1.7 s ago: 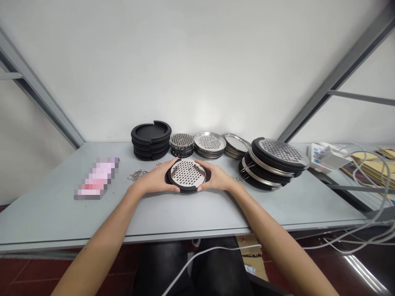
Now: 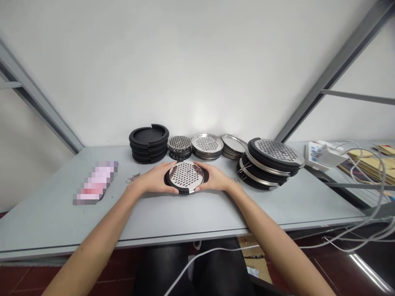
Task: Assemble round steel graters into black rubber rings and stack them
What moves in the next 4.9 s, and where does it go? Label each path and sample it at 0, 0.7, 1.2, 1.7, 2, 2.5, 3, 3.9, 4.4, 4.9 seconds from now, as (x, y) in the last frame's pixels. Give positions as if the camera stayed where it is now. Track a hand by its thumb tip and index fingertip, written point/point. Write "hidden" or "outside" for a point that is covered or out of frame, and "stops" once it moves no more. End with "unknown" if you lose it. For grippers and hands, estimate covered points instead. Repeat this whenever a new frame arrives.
round steel grater in black rubber ring: (186, 177) (188, 174) (188, 174) (186, 169) (189, 162) (193, 175) (190, 180) (187, 176) stops
left hand: (177, 193)/(180, 161) (178, 194)/(180, 161) (180, 193)/(181, 165) (177, 175)/(179, 165) (177, 173)/(175, 153) (182, 194)/(176, 150) (181, 200)/(185, 163) (177, 190)/(180, 164) (182, 196)/(184, 170) (179, 186)/(180, 165)
right hand: (196, 191)/(193, 161) (197, 189)/(193, 164) (197, 187)/(194, 164) (198, 172)/(195, 163) (201, 162)/(199, 161) (202, 158)/(204, 167) (198, 163)/(196, 167) (193, 179)/(192, 166) (194, 175)/(192, 166) (197, 172)/(194, 166)

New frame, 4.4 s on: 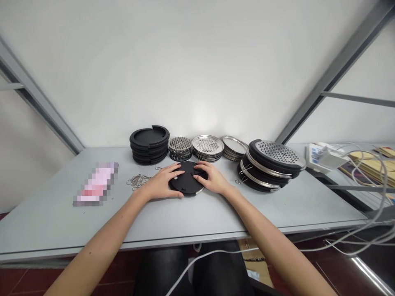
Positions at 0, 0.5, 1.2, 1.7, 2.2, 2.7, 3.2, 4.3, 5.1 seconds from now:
left hand: (183, 198)/(185, 172) (180, 188)/(181, 166) (158, 183)/(160, 181) (163, 181)/(166, 182) (163, 178)/(163, 179) (158, 180)/(157, 180) (162, 178)/(160, 181) (188, 180)/(189, 165) (188, 182)/(191, 169)
right hand: (195, 177)/(193, 168) (197, 174)/(194, 168) (198, 173)/(195, 168) (198, 173)/(196, 169) (198, 174)/(196, 168) (199, 173)/(196, 168) (199, 173)/(196, 168) (194, 176)/(188, 174) (189, 182)/(185, 183)

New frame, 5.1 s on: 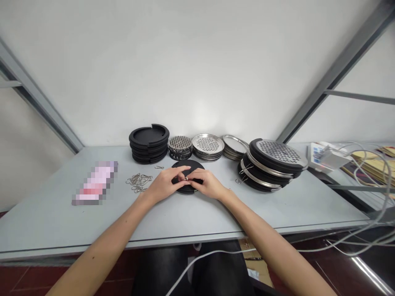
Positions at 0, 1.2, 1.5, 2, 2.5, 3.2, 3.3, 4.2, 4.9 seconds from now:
round steel grater in black rubber ring: (188, 177) (188, 177) (188, 176) (188, 177) (191, 196) (193, 186) (192, 189) stops
small metal wire clip: (186, 178) (186, 174) (190, 170) (198, 165) (198, 166) (194, 165) (194, 167) (187, 172) (187, 172)
left hand: (187, 181)/(190, 168) (181, 172)/(185, 166) (181, 178)/(182, 165) (182, 182)/(183, 169) (185, 199)/(186, 185) (191, 187)/(191, 173) (187, 185)/(188, 176) (189, 178)/(189, 171) (184, 173)/(188, 172)
right hand: (189, 182)/(185, 182) (188, 178)/(185, 177) (193, 170)/(189, 169) (201, 166)/(196, 164) (201, 166)/(196, 164) (198, 165)/(195, 163) (198, 166)/(194, 164) (192, 171)/(188, 168) (192, 171)/(189, 170)

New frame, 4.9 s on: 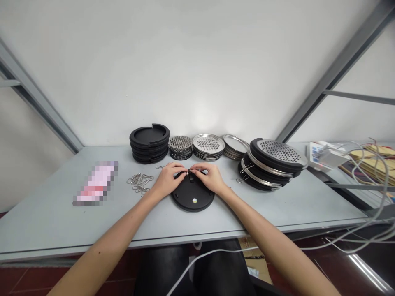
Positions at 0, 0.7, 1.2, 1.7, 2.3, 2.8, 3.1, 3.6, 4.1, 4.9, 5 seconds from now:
left hand: (185, 173)/(189, 172) (184, 170)/(185, 171) (186, 169)/(186, 170) (188, 171)/(189, 171) (186, 172)/(187, 167) (191, 179)/(189, 166) (192, 179)/(190, 164) (192, 177)/(188, 163) (192, 176)/(190, 163) (191, 172)/(188, 166) (191, 172)/(188, 165)

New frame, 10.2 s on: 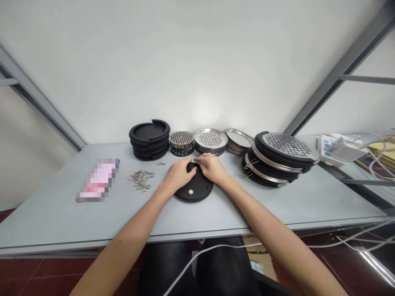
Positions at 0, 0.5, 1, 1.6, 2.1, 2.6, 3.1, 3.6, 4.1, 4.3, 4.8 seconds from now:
left hand: (194, 168)/(195, 159) (195, 172)/(191, 160) (193, 172)/(192, 162) (190, 171)/(190, 162) (190, 171)/(191, 162) (190, 171)/(191, 162) (190, 171)/(190, 162) (190, 171)/(191, 162) (194, 188)/(196, 165) (188, 209)/(198, 170) (190, 209)/(200, 173)

